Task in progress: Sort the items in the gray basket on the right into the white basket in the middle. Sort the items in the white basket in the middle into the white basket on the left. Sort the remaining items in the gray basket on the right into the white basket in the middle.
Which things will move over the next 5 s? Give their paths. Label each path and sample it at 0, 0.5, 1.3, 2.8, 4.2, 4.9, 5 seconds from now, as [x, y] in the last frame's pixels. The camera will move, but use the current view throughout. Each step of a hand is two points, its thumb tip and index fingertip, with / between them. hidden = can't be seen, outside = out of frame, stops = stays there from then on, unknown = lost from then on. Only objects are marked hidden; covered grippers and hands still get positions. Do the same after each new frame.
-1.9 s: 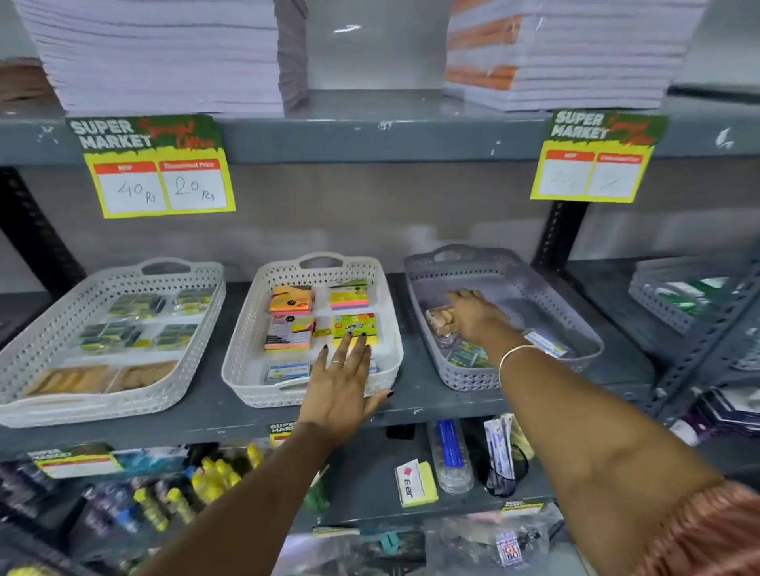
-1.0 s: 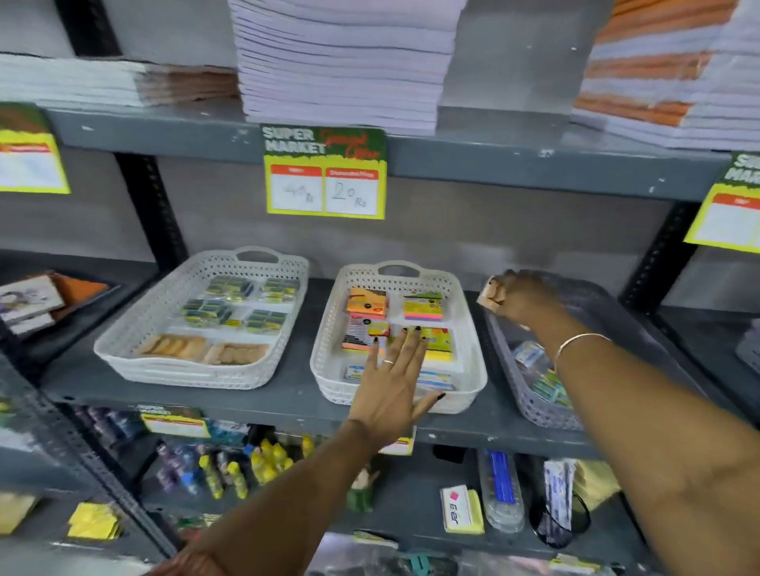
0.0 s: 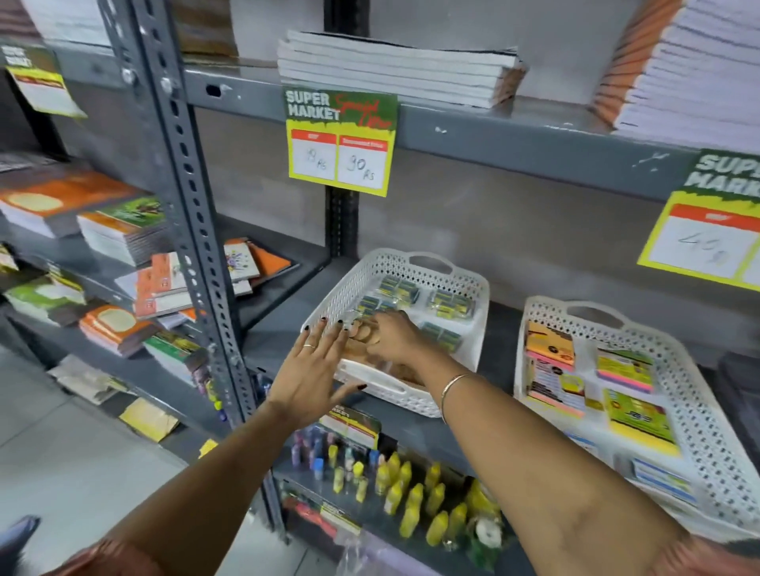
clear pack of small green boxes: hidden hidden outside [459, 306] [445, 339] stops
left hand: [366, 375]/[340, 329] [366, 375]/[337, 328] [633, 504]/[578, 425] [409, 380]/[378, 343] [591, 481]/[560, 398] [611, 499]/[561, 419] [613, 498]/[561, 420]
right hand: [353, 345]/[370, 333] [380, 357]/[389, 310] outside [456, 324]/[471, 309] [723, 383]/[731, 365] outside outside

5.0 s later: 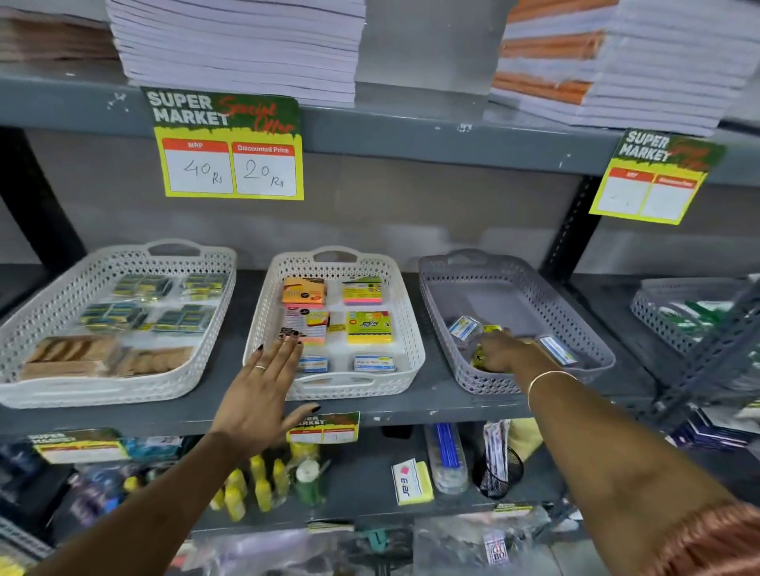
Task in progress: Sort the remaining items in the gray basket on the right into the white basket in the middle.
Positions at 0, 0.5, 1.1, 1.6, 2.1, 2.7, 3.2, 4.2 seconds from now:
green sticky note pack: [480, 354] [473, 352] [377, 289] [352, 324] [367, 326] stops
small clear box with blue label: [464, 328] [464, 328] [464, 328] [464, 328] hidden hidden [466, 305] [299, 356]
left hand: [318, 392]/[287, 350] [317, 390]/[287, 349] [317, 392]/[292, 350] [314, 397]/[293, 349] [314, 387]/[291, 349] [315, 386]/[292, 350] [315, 387]/[292, 350] [282, 400]/[263, 336]
right hand: [483, 360]/[473, 348] [474, 353]/[474, 344] [373, 309]/[381, 274] [352, 345]/[357, 318] [452, 283]/[456, 274] [467, 326]/[468, 314] [460, 320]/[486, 303] [307, 371]/[297, 333]

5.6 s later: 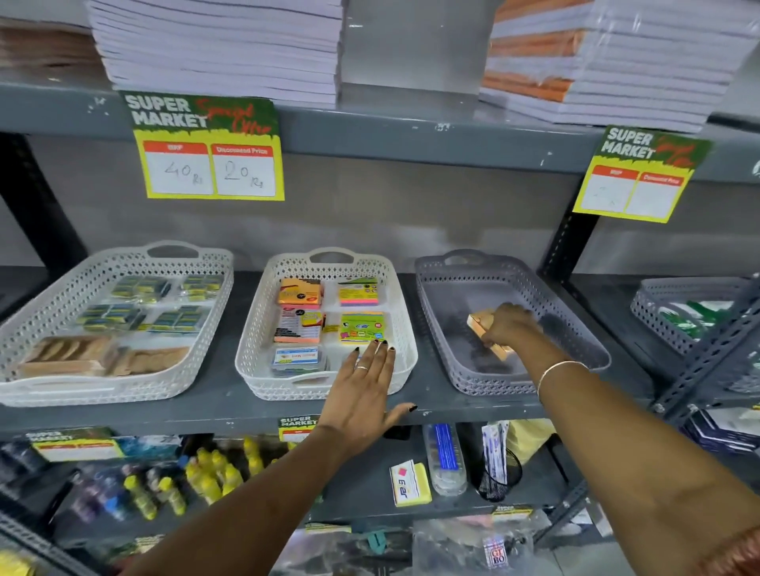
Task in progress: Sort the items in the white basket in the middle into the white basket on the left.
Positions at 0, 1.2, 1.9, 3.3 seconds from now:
tan pack of wooden discs: [490, 333] [114, 354] [144, 352] [144, 352]
clear box with blue and white label: [551, 350] [551, 350] [551, 350] [551, 330]
left hand: [416, 397]/[395, 337] [71, 384]/[58, 349] [155, 359]/[132, 312] [305, 380]/[277, 355]
right hand: [482, 342]/[501, 316] [129, 366]/[152, 330] [251, 283]/[260, 259] [513, 330]/[533, 315]

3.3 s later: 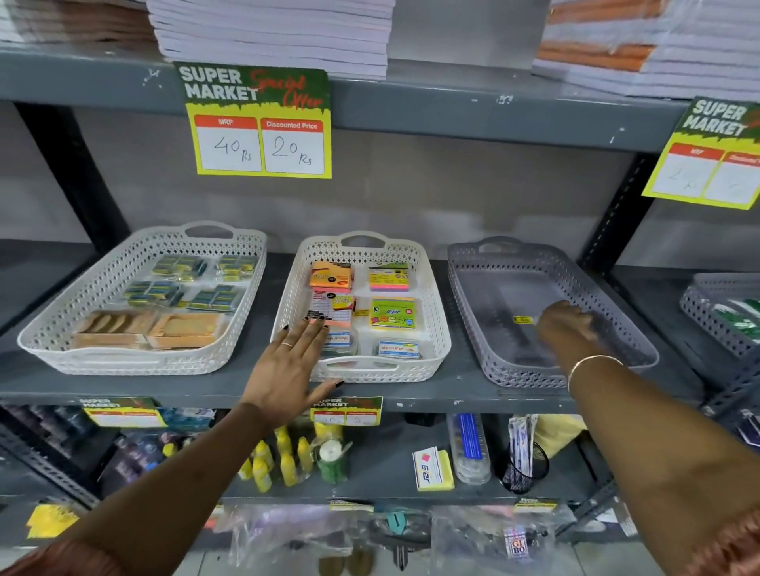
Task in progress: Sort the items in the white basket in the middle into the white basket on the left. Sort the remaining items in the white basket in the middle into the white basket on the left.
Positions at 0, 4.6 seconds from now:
clear box with blue and white label: [594, 324] [399, 335]
left hand: [339, 363]/[311, 337] [149, 306]/[153, 270]
right hand: [552, 322]/[573, 308] [225, 305]/[222, 281]

